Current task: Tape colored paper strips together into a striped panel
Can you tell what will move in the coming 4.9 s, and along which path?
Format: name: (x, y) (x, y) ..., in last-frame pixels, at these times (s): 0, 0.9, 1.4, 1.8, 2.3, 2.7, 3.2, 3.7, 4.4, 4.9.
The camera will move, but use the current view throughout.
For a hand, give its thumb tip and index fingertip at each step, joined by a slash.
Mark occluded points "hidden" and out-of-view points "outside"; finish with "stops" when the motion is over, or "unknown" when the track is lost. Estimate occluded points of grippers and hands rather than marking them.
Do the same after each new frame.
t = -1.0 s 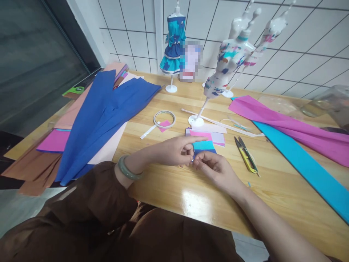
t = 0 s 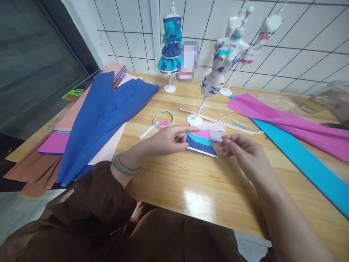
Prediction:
blue, teal and pink striped paper panel: (200, 142) (201, 131) (202, 138) (204, 139) (203, 146) (206, 148) (206, 157) (202, 172) (203, 171) (206, 165)
white tape backing strip: (202, 152) (201, 141) (206, 138) (205, 148) hidden hidden hidden hidden hidden hidden
left hand: (188, 146)/(201, 131) (183, 132)/(191, 120) (192, 133)/(191, 116) (198, 145)/(203, 145) (203, 148)/(208, 145) (207, 150)/(214, 148) (207, 156)/(207, 159) (207, 160)/(207, 161) (209, 159)/(208, 157) (209, 154)/(211, 154)
right hand: (225, 140)/(222, 142) (224, 143)/(222, 129) (224, 140)/(224, 129) (218, 144)/(211, 133) (212, 154)/(208, 150) (213, 153)/(209, 151) (217, 155)/(212, 156) (213, 161)/(210, 163) (214, 160)/(211, 165) (214, 156)/(211, 156)

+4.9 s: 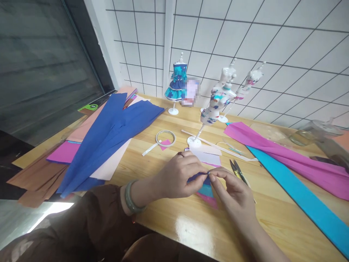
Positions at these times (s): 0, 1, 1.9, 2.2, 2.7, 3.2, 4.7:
blue, teal and pink striped paper panel: (204, 188) (204, 185) (204, 183) (203, 185) (201, 183) (200, 185) (209, 171)
left hand: (206, 176)/(209, 177) (201, 176)/(196, 177) (200, 177)/(200, 177) (201, 174)/(202, 176) (201, 171)/(199, 174) (206, 178)/(202, 181) (197, 170)/(210, 170)
right hand: (211, 179)/(208, 178) (206, 180)/(199, 178) (207, 177)/(201, 177) (205, 179)/(204, 178) (211, 174)/(207, 176) (208, 176)/(206, 179) (213, 174)/(212, 183)

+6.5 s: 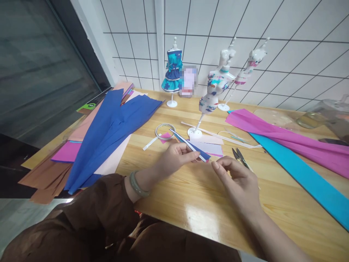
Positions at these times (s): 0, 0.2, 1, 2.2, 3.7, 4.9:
blue, teal and pink striped paper panel: (192, 147) (193, 148) (192, 175) (192, 178) (189, 179) (188, 180)
white tape backing strip: (189, 145) (188, 146) (180, 173) hidden hidden hidden
left hand: (203, 154)/(201, 157) (203, 157)/(202, 159) (202, 157)/(200, 161) (202, 164)/(208, 163) (200, 163)/(202, 166) (202, 164)/(203, 166)
right hand: (212, 164)/(214, 171) (209, 163)/(209, 177) (232, 166)/(230, 187) (204, 167)/(202, 167) (203, 166)/(199, 169) (203, 166)/(198, 168)

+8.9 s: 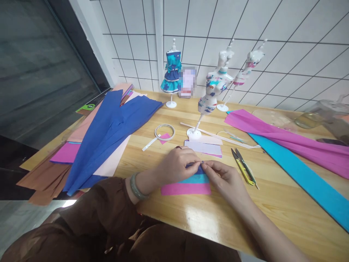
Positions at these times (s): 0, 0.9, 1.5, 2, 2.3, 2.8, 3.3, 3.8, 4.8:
blue, teal and pink striped paper panel: (188, 180) (188, 180) (188, 180) (188, 180) (193, 177) (203, 162) (209, 158) (214, 155) hidden
white tape backing strip: hidden hidden hidden hidden (199, 157) (196, 147) (191, 137) (179, 126) (154, 120)
left hand: (199, 163)/(201, 167) (199, 163)/(199, 167) (199, 163)/(199, 167) (199, 162)/(202, 168) (197, 156)/(199, 159) (187, 145)/(191, 147) (177, 133)/(179, 134) (164, 122)/(166, 122) (148, 112)/(151, 114)
right hand: (202, 166)/(197, 167) (202, 165)/(197, 168) (202, 165)/(197, 167) (203, 165)/(200, 167) (207, 162)/(205, 166) (221, 155)/(219, 158) (231, 150)/(227, 154) (239, 147)/(233, 151) unknown

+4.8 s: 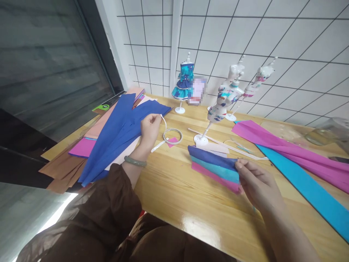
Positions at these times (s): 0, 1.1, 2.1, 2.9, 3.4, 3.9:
left hand: (160, 116)/(162, 118) (162, 121)/(161, 116) (207, 192)/(211, 191) (210, 191)/(214, 187) (191, 143)/(192, 137) (193, 146)/(195, 142)

